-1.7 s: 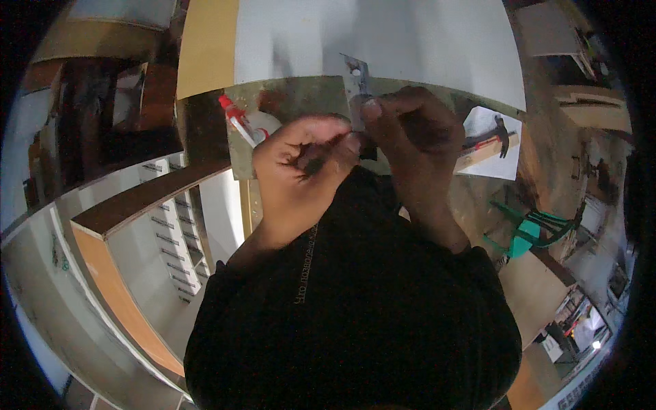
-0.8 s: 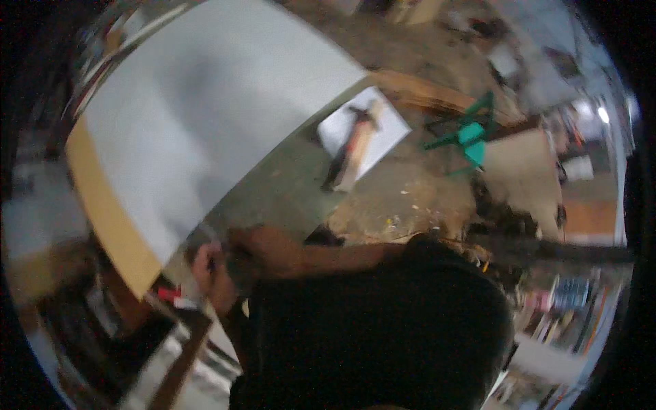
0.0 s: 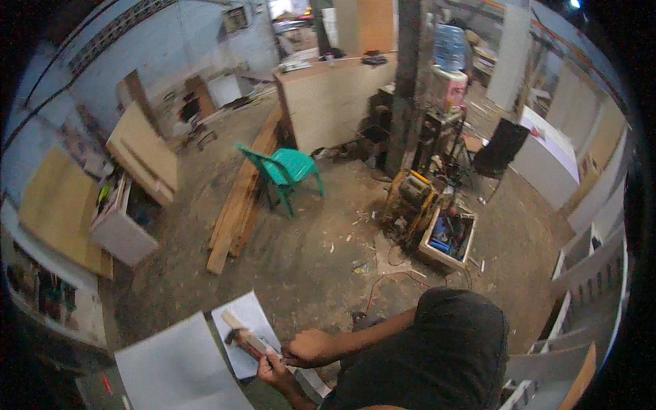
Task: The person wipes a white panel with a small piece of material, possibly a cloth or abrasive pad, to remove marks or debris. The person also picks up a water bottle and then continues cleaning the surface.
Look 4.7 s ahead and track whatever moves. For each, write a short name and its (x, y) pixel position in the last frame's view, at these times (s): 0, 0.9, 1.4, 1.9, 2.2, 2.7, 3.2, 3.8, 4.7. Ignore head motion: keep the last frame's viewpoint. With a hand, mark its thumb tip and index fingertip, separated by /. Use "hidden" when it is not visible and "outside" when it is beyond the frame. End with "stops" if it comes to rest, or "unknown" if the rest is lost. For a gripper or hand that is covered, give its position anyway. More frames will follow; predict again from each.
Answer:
metal utility knife blade: (273, 355) (299, 293) (338, 285) (353, 283) (348, 283) (325, 296) (315, 299) (380, 265) (365, 263)
left hand: (267, 348)/(280, 358) (299, 290)/(300, 303) (335, 283)/(338, 292) (353, 298)/(353, 298) (346, 283)/(344, 295) (320, 274)/(320, 281) (300, 268)/(301, 275) (348, 287)/(348, 276) (360, 272)/(354, 284)
right hand: (288, 363)/(295, 356) (307, 314)/(312, 308) (339, 309)/(340, 305) (360, 310)/(366, 313) (350, 309)/(360, 310) (332, 310)/(338, 304) (323, 316)/(330, 312) (368, 297)/(374, 306) (360, 302)/(365, 297)

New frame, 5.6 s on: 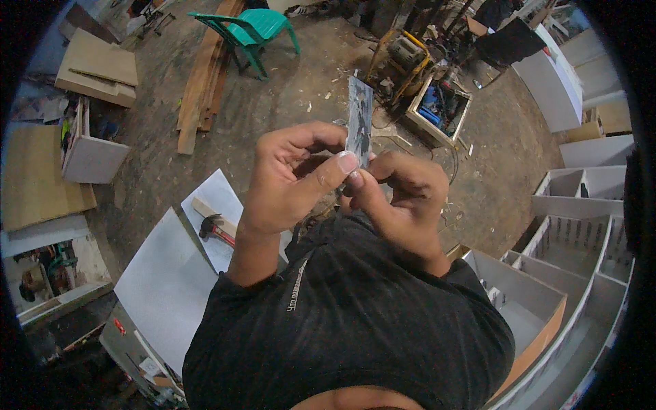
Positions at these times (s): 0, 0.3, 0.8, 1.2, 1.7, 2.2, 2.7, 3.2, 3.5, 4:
metal utility knife blade: (359, 124) (367, 123) (343, 135) (336, 143) (345, 171) (375, 160) (368, 152) (361, 152) (353, 134) (339, 148)
left hand: (352, 154)/(356, 148) (354, 143)/(351, 142) (322, 137)/(336, 146) (313, 128)/(324, 147) (333, 145)/(333, 149) (358, 181)/(357, 139) (357, 168)/(346, 122) (347, 161)/(338, 136) (338, 137)/(337, 128) (327, 123)/(337, 137)
right hand: (354, 176)/(365, 187) (350, 183)/(364, 185) (328, 196)/(342, 191) (318, 198)/(332, 198) (328, 206)/(343, 205) (339, 202)/(361, 183) (347, 198)/(361, 181) (347, 195)/(359, 184) (343, 185)/(354, 173) (340, 201)/(346, 189)

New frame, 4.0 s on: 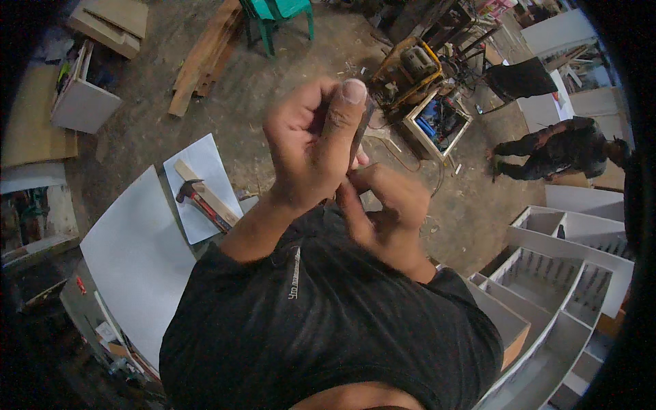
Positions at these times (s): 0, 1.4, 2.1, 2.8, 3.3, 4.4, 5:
metal utility knife blade: (362, 128) (219, 255) (263, 357) (266, 367) (264, 366) (271, 364) (317, 384)
left hand: (363, 97)/(364, 115) (227, 263)/(238, 258) (257, 366)/(272, 351) (280, 371)/(277, 365) (273, 372)/(280, 361) (279, 365)/(280, 363) (319, 399)/(318, 387)
right hand: (345, 183)/(357, 172) (247, 264)/(254, 254) (283, 351)/(285, 338) (273, 348)/(275, 339) (292, 352)/(287, 348) (288, 347)/(282, 343) (323, 365)/(318, 362)

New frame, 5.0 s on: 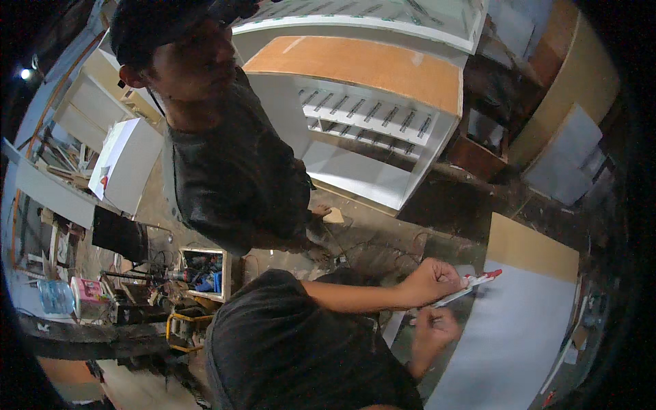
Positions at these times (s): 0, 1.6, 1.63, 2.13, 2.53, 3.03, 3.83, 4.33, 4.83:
metal utility knife blade: (451, 297) (471, 352) (471, 355) (471, 374) (472, 378) (471, 358) (450, 335) stops
left hand: (467, 285)/(453, 297) (460, 312)/(448, 319) (461, 313)/(447, 321) (470, 344)/(454, 346) (453, 362)/(456, 353) (459, 370)/(457, 367) (463, 331)/(440, 338) (444, 342)/(442, 340) (450, 331)/(436, 330)
right hand: (426, 307)/(426, 315) (447, 355)/(442, 362) (447, 357)/(443, 364) (446, 375)/(444, 382) (448, 377)/(446, 386) (437, 367)/(442, 378) (423, 343)/(425, 353) (431, 348)/(431, 354) (427, 340)/(426, 345)

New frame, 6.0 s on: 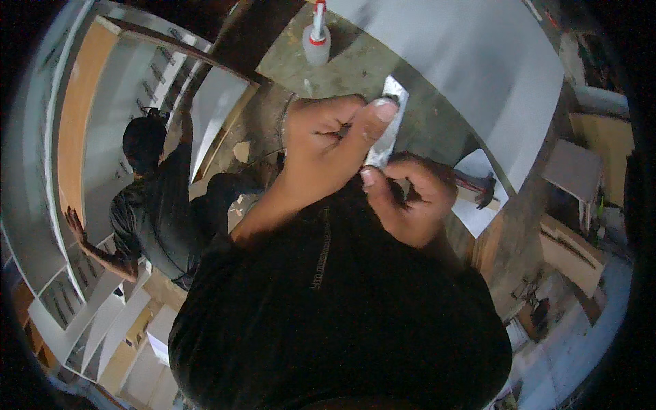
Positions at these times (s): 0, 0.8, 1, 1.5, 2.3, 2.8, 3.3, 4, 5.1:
metal utility knife blade: (386, 125) (405, 119) (402, 116) (390, 122) (328, 190) (348, 169) (360, 156) (339, 175) (206, 144)
left hand: (386, 111)/(364, 141) (397, 114)/(383, 141) (396, 119)/(390, 133) (384, 126)/(379, 138) (312, 196)/(323, 191) (339, 212)/(337, 210) (338, 210)/(344, 204) (343, 222)/(338, 223) (226, 209)/(236, 207)
right hand: (365, 174)/(381, 178) (369, 163)/(388, 172) (376, 154)/(390, 166) (368, 157)/(385, 168) (352, 193)/(362, 189) (372, 178)/(384, 177) (384, 171)/(392, 169) (361, 185)/(374, 186) (229, 151)/(241, 151)

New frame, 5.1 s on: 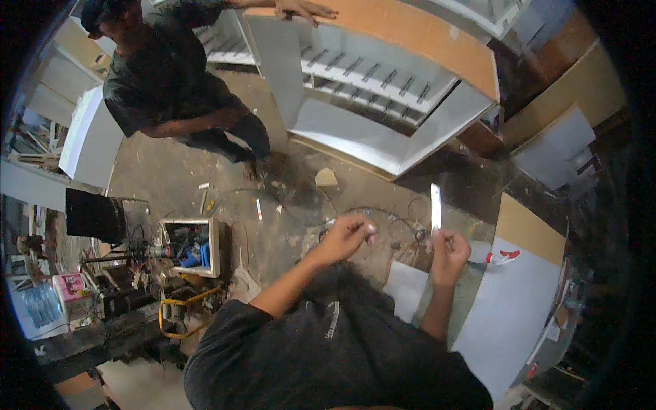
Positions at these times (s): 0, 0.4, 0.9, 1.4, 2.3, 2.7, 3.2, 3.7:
metal utility knife blade: (436, 208) (403, 173) (402, 157) (399, 156) (336, 159) (351, 166) (357, 171) (354, 171)
left hand: (374, 228)/(373, 236) (345, 225)/(341, 223) (354, 216)/(356, 211) (364, 215)/(358, 212) (316, 178)/(315, 169) (315, 143)/(316, 143) (311, 144)/(322, 137) (315, 152)/(328, 144)
right hand: (436, 231)/(436, 240) (409, 191)/(412, 199) (408, 175)/(412, 185) (407, 173)/(413, 183) (343, 163)/(346, 167) (354, 172)/(356, 175) (359, 177)/(360, 180) (355, 178)/(356, 181)

